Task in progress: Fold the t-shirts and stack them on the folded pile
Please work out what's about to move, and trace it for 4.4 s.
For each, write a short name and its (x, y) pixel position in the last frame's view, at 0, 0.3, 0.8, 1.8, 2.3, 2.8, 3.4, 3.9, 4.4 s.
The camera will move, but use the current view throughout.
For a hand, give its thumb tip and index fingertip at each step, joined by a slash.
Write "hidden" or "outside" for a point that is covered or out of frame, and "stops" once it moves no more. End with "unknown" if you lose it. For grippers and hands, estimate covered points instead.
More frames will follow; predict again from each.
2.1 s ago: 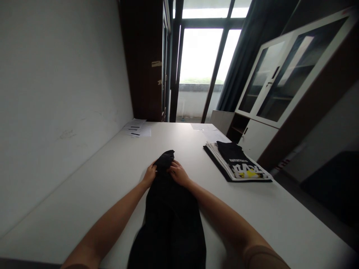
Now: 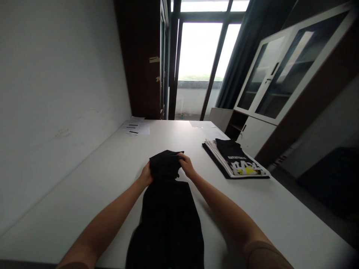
black Nike t-shirt: (167, 211) (167, 211) (167, 211) (168, 212) (170, 196) (167, 197) (169, 191) (170, 186) (170, 188)
left hand: (155, 159)/(161, 160) (152, 158)/(155, 157) (157, 160)/(159, 161) (169, 176)/(172, 174) (146, 157)/(148, 155) (140, 157)/(144, 155) (154, 166)/(156, 163) (154, 159)/(154, 159) (150, 164)/(147, 164)
right hand: (178, 159)/(177, 161) (178, 155)/(177, 158) (173, 163)/(166, 166) (186, 160)/(184, 158) (195, 153)/(195, 154) (199, 150)/(198, 153) (175, 168)/(179, 165) (190, 155)/(191, 156) (184, 159)/(186, 158)

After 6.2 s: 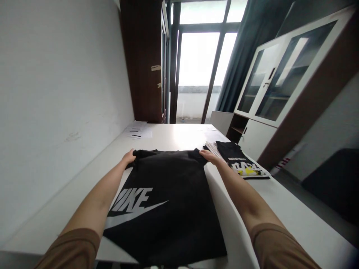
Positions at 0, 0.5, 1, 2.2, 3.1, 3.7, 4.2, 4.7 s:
black Nike t-shirt: (167, 194) (168, 194) (166, 183) (164, 177) (164, 179) (168, 180) (167, 180) (165, 182)
left hand: (138, 156)/(137, 152) (161, 170)/(158, 163) (156, 160)/(154, 155) (168, 177)/(169, 169) (128, 189)/(132, 179) (126, 190)/(130, 182) (129, 195)/(130, 202) (120, 197)/(119, 198)
right hand: (198, 150)/(198, 154) (183, 165)/(184, 162) (197, 156)/(198, 153) (210, 211)/(203, 219) (181, 162)/(182, 158) (182, 162)/(184, 157) (183, 162)/(184, 157) (188, 159)/(188, 158)

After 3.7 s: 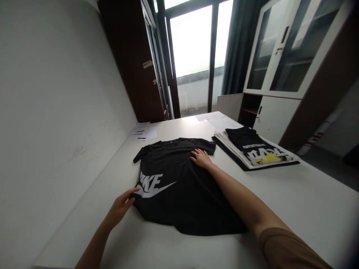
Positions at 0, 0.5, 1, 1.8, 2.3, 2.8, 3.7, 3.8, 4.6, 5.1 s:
left hand: (134, 197)/(138, 188) (137, 202)/(141, 208) (129, 204)/(129, 206) (182, 208)/(180, 210) (156, 158)/(156, 155) (143, 155)/(139, 154) (148, 162)/(147, 157) (153, 163)/(152, 157) (220, 242)/(228, 223) (220, 235)/(226, 213)
right hand: (191, 157)/(192, 152) (191, 158)/(192, 152) (196, 154)/(197, 153) (195, 157)/(198, 148) (196, 156)/(197, 151) (195, 157)/(196, 152) (207, 150)/(211, 147) (207, 149)/(212, 146) (209, 148)/(210, 148) (184, 163)/(181, 156)

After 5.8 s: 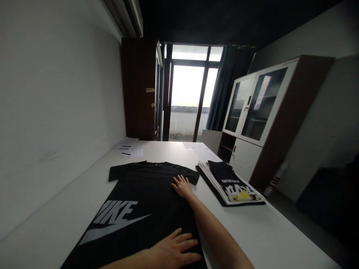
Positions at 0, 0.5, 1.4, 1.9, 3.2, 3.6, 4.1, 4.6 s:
left hand: (189, 268)/(202, 257) (161, 211)/(164, 197) (127, 188)/(121, 183) (135, 193)/(133, 184) (142, 196)/(140, 186) (148, 201)/(148, 189) stops
right hand: (171, 184)/(173, 178) (168, 186)/(169, 177) (175, 185)/(177, 179) (171, 187)/(173, 180) (169, 189)/(172, 180) (161, 195)/(162, 183) (161, 195)/(162, 183) (159, 201)/(159, 186)

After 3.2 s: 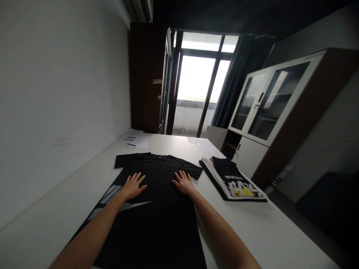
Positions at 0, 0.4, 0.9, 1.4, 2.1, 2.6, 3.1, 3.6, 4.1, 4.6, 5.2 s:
left hand: (147, 186)/(145, 176) (153, 191)/(153, 180) (153, 191)/(152, 179) (154, 192)/(153, 179) (151, 191)/(150, 178) (152, 193)/(152, 179) (152, 192)/(150, 179) (151, 190)/(150, 179) (153, 193)/(155, 182) (150, 189)/(151, 180) (149, 187)/(148, 178)
right hand: (173, 181)/(176, 173) (165, 186)/(167, 175) (165, 186)/(166, 175) (163, 191)/(163, 178) (166, 190)/(165, 177) (167, 190)/(165, 179) (166, 188)/(166, 178) (166, 188)/(165, 178) (170, 184)/(170, 174) (175, 181)/(176, 173) (172, 183)/(173, 175)

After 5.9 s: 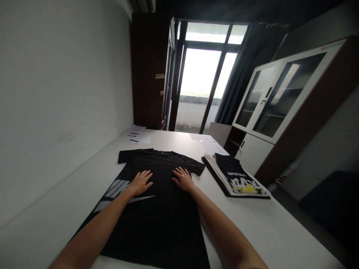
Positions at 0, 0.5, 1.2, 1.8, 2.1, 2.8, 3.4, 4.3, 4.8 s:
left hand: (152, 183)/(153, 174) (148, 179)/(148, 172) (144, 176)/(142, 170) (143, 176)/(142, 170) (143, 176)/(142, 170) (143, 176)/(142, 170) (174, 222)/(181, 204) (206, 263)/(211, 263) (212, 254)/(215, 256)
right hand: (173, 179)/(173, 171) (172, 178)/(171, 172) (173, 178)/(173, 171) (173, 178)/(173, 172) (177, 176)/(178, 170) (191, 171)/(195, 167) (200, 173)/(197, 169) (201, 168)/(199, 165) (199, 165)/(197, 161)

